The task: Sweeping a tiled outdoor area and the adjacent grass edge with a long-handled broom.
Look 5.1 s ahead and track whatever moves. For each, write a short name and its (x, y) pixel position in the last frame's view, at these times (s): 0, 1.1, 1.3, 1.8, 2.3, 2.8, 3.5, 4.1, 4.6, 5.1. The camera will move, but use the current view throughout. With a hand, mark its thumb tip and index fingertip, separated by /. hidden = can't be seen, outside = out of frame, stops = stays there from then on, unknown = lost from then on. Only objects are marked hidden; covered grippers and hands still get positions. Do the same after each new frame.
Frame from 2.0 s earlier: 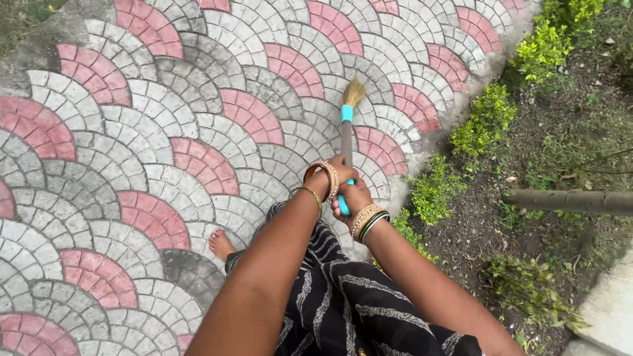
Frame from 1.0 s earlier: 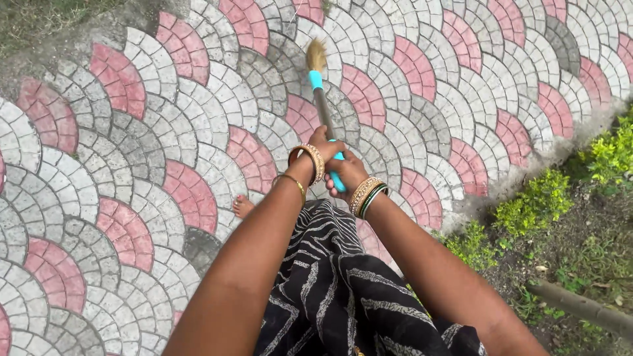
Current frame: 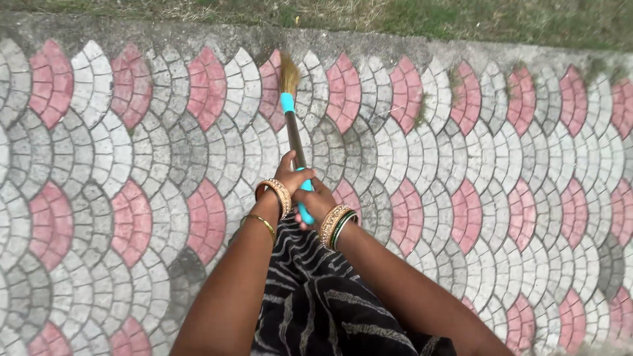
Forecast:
grass broom with turquoise and steel handle: (294, 133) (104, 121) (26, 141) (67, 168) (36, 136) (103, 172) (150, 143) outside (78, 134) outside
left hand: (312, 167)/(292, 148) (159, 140)/(147, 142) (93, 151)/(83, 158) (113, 183)/(128, 186) (93, 143)/(97, 155) (138, 151)/(144, 169) (131, 99)/(151, 103) outside (66, 104)/(99, 107) outside/(15, 101)
right hand: (290, 192)/(298, 179) (112, 164)/(122, 158) (61, 182)/(72, 174) (68, 216)/(73, 224) (66, 170)/(72, 173) (163, 165)/(147, 167) (136, 84)/(140, 90) outside (28, 63)/(38, 73) outside

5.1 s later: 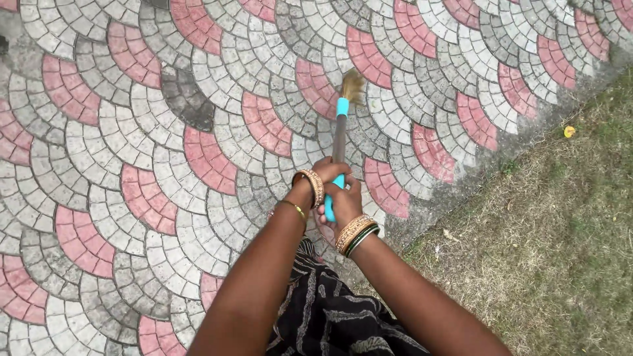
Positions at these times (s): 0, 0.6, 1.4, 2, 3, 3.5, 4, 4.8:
grass broom with turquoise and steel handle: (340, 135) (273, 140) (237, 100) (358, 32) outside outside outside outside
left hand: (349, 170)/(340, 169) (303, 166)/(287, 166) (273, 120)/(257, 128) (363, 73)/(354, 69) (340, 34)/(329, 31) (292, 30)/(272, 32) outside outside
right hand: (323, 186)/(339, 175) (293, 173)/(294, 171) (274, 133)/(273, 123) (343, 63)/(353, 59) (310, 9)/(321, 10) outside/(277, 4) outside outside

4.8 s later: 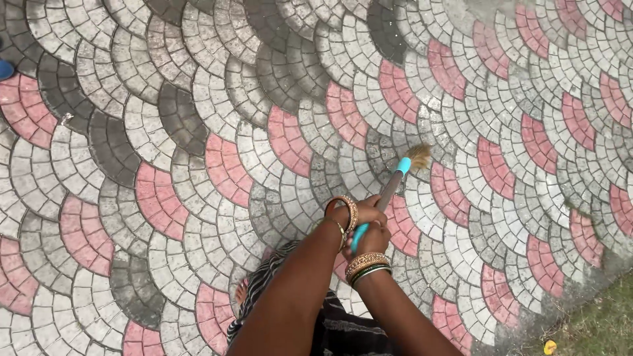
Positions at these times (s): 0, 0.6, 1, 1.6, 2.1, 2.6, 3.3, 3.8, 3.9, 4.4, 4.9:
grass broom with turquoise and steel handle: (392, 187) (274, 125) (349, 101) (338, 70) (424, 21) (424, 42) outside (487, 10) outside (517, 5) outside
left hand: (384, 226)/(383, 199) (295, 164)/(279, 150) (331, 140)/(332, 129) (344, 114)/(332, 107) (414, 65)/(408, 59) (431, 82)/(413, 81) outside (464, 30)/(460, 35) (460, 6)/(455, 13) (494, 37)/(483, 39) outside
right hand: (375, 220)/(361, 224) (288, 164)/(288, 167) (317, 124)/(321, 131) (339, 101)/(332, 107) (412, 56)/(410, 65) (441, 68)/(434, 73) outside (463, 12)/(454, 19) (452, 2)/(446, 10) (514, 1)/outside outside

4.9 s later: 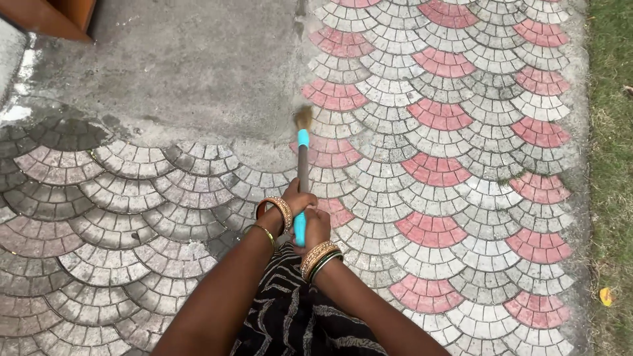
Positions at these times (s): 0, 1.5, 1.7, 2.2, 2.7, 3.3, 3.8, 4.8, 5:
grass broom with turquoise and steel handle: (303, 166) (349, 142) (334, 180) (295, 204) (367, 98) (339, 165) (328, 233) (370, 299) (410, 251)
left hand: (315, 201)/(306, 188) (341, 176)/(338, 174) (334, 213)/(326, 200) (272, 212)/(267, 203) (326, 110)/(348, 116) (301, 183)/(308, 184) (294, 206)/(318, 218) (349, 287)/(352, 289) (367, 248)/(379, 244)
right hand: (311, 207)/(310, 212) (330, 164)/(312, 157) (331, 201)/(313, 189) (270, 189)/(271, 176) (324, 78)/(323, 71) (305, 138)/(303, 131) (301, 185)/(309, 185) (365, 279)/(367, 275) (389, 241)/(393, 240)

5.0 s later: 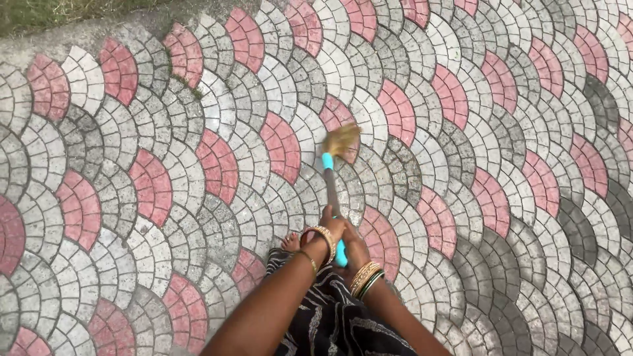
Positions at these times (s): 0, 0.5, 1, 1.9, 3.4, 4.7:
grass broom with turquoise and steel handle: (330, 185) (359, 116) (297, 120) (358, 77) outside outside
left hand: (342, 220)/(330, 205) (366, 159)/(353, 139) (340, 149)/(310, 148) (393, 101)/(363, 103) outside outside/(281, 1)
right hand: (343, 226)/(335, 217) (362, 159)/(354, 157) (352, 147)/(348, 162) (411, 94)/(406, 101) outside outside

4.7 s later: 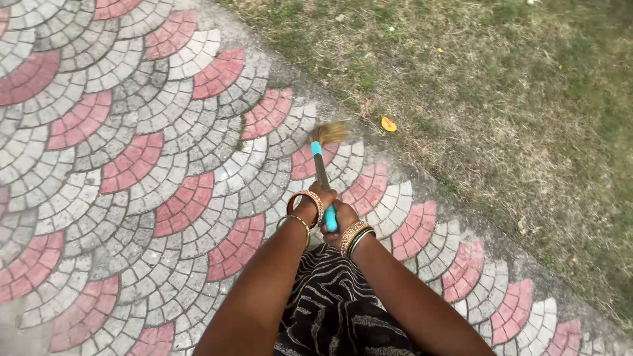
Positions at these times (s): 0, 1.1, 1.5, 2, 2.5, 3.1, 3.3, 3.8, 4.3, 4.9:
grass broom with turquoise and steel handle: (320, 169) (219, 117) (278, 85) (241, 78) (249, 107) (252, 107) (255, 102) (262, 103) (294, 99) (297, 74)
left hand: (335, 193)/(325, 192) (246, 144)/(238, 146) (273, 103)/(269, 107) (254, 96)/(250, 107) (262, 120)/(257, 128) (267, 111)/(263, 123) (264, 87)/(267, 104) (271, 94)/(274, 100) (312, 91)/(309, 106) (307, 53)/(303, 71)
right hand: (336, 198)/(325, 211) (235, 148)/(224, 157) (263, 99)/(250, 107) (243, 92)/(240, 102) (261, 128)/(261, 140) (277, 103)/(287, 118) (274, 82)/(286, 93) (276, 72)/(294, 75) (323, 70)/(335, 80) (305, 52)/(317, 53)

